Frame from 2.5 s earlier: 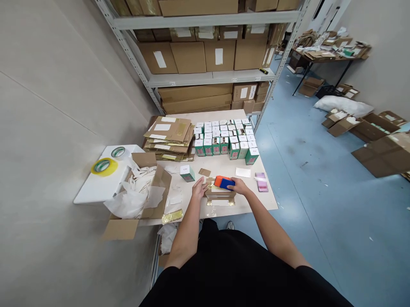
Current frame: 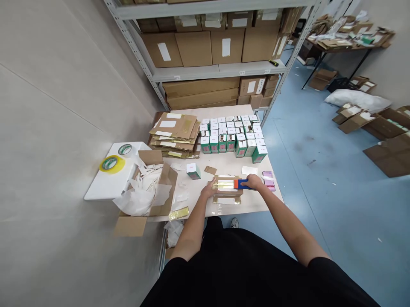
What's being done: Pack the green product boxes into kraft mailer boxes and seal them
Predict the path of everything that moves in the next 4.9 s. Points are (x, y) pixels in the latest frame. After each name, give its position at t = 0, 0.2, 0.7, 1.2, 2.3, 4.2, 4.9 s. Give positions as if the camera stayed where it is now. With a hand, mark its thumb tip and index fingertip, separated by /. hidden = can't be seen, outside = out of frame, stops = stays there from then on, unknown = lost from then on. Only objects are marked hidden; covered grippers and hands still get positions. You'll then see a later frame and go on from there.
orange and blue tape dispenser: (242, 184) (241, 184) (262, 185) hidden (258, 194) stops
kraft mailer box: (227, 188) (227, 189) (227, 188) (227, 188) (229, 187) (225, 178) (227, 178)
left hand: (219, 192)/(215, 179) (218, 192)/(214, 178) (219, 191)/(214, 178) (219, 191)/(214, 177) (216, 183)/(215, 180) (224, 189)/(220, 181) (222, 188)/(223, 190)
right hand: (241, 185)/(246, 183) (242, 185)/(248, 184) (261, 185)/(267, 185) unknown

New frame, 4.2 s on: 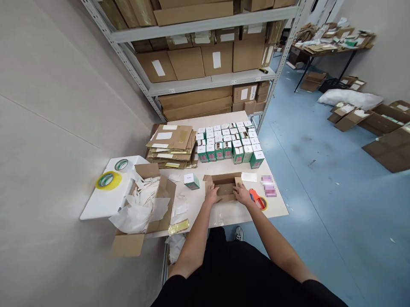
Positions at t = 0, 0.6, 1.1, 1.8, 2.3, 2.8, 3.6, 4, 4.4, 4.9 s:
kraft mailer box: (224, 187) (227, 186) (223, 189) (188, 216) (185, 215) (186, 218) (192, 209) (208, 198) (225, 193) (223, 192)
white packing paper piece: hidden hidden hidden hidden hidden (156, 187) (157, 178) (205, 184) (227, 197) (222, 192)
left hand: (224, 198)/(220, 189) (221, 197)/(223, 199) (216, 203)/(217, 203) (188, 232)/(190, 232) (181, 233)/(183, 232) (180, 233)/(183, 232) (190, 225)/(192, 225) (208, 213)/(208, 212) (222, 207)/(223, 205) (219, 202)/(222, 196)
right hand: (234, 192)/(232, 188) (242, 193)/(245, 185) (241, 192)/(243, 185) (186, 203)/(182, 193) (154, 190)/(151, 189) (153, 189)/(152, 189) (166, 188)/(157, 187) (217, 196)/(207, 193) (237, 196)/(230, 190) (228, 188)/(226, 179)

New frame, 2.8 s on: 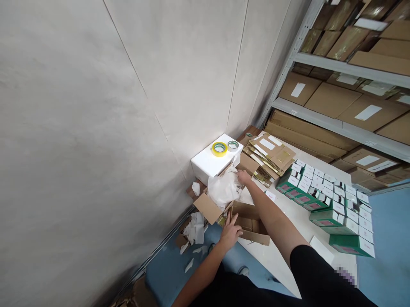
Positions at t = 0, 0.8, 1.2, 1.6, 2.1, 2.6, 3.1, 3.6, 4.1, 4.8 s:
kraft mailer box: (249, 223) (261, 222) (282, 229) (305, 242) (297, 236) (300, 240) (300, 240) (300, 240) (300, 240) (305, 244)
green product box: (270, 196) (270, 196) (270, 196) (270, 196) (270, 196) (268, 196) (259, 191) (285, 199) (313, 236) (317, 248)
white packing paper piece: (236, 174) (262, 176) (295, 217) (307, 250) (301, 237) (301, 237) (301, 237) (301, 237) hidden hidden
left hand: (241, 233)/(242, 234) (255, 236)/(255, 237) (278, 244)/(277, 242) (294, 252)/(294, 251) (284, 240)/(288, 237) (265, 196)/(265, 188) (259, 189)/(256, 183) (272, 192)/(269, 185) (296, 228)/(293, 214) (285, 246)/(285, 239)
right hand: (238, 176)/(235, 174) (270, 192)/(263, 184) (310, 243)/(302, 230) (330, 264)/(323, 249) (320, 245)/(320, 232) (276, 198)/(272, 196) (266, 191)/(259, 190) (295, 208)/(296, 205) (330, 253)/(333, 247) (334, 268)/(336, 256)

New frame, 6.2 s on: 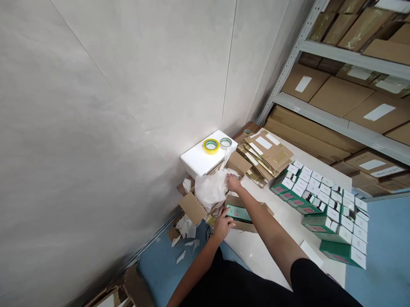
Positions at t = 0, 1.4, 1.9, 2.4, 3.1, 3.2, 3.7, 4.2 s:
orange and blue tape dispenser: (306, 290) (306, 290) (306, 290) (306, 290) (306, 290) (306, 290) (306, 290) (307, 282)
kraft mailer box: (242, 215) (267, 231) (275, 236) (269, 232) (269, 233) (268, 233) (266, 227) (283, 244)
green product box: (238, 213) (287, 244) (298, 252) (283, 244) (275, 232) (275, 232) hidden hidden
white packing paper piece: (227, 177) (271, 231) (277, 234) (270, 233) hidden hidden hidden hidden
left hand: (233, 225)/(234, 225) (254, 232)/(249, 219) (255, 248)/(260, 230) (252, 241)/(257, 226) (258, 223)/(268, 216) (257, 224)/(267, 217) (259, 228)/(260, 216) (278, 247)/(275, 233)
right hand: (228, 183)/(224, 180) (307, 273)/(309, 256) (292, 265)/(298, 248) (276, 263)/(279, 245) (279, 249)/(288, 255) (280, 249)/(288, 255) (294, 260)/(301, 256) (302, 289)/(302, 283)

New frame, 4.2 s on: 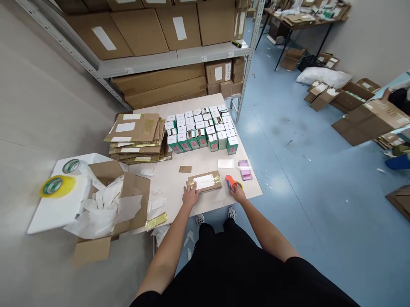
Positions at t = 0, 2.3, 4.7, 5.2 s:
orange and blue tape dispenser: (232, 183) (207, 181) stops
kraft mailer box: (204, 182) (200, 189) (205, 184) (205, 185)
left hand: (199, 189)/(195, 182) (196, 178)/(196, 178) (193, 183)/(193, 186) (189, 184)/(190, 186)
right hand: (230, 191)/(231, 187) (206, 189)/(208, 187) (207, 179)/(213, 181) (206, 180)/(213, 181)

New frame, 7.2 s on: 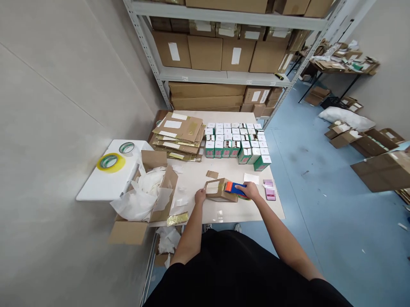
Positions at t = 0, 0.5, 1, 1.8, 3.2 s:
orange and blue tape dispenser: (236, 188) (215, 186) (215, 188) (244, 187) (211, 193)
left hand: (205, 188)/(207, 191) (207, 178)/(210, 179) unknown
right hand: (236, 185)/(243, 191) (215, 183)/(223, 187) (213, 186)/(222, 185) (243, 186)/(250, 188) (210, 192)/(217, 190)

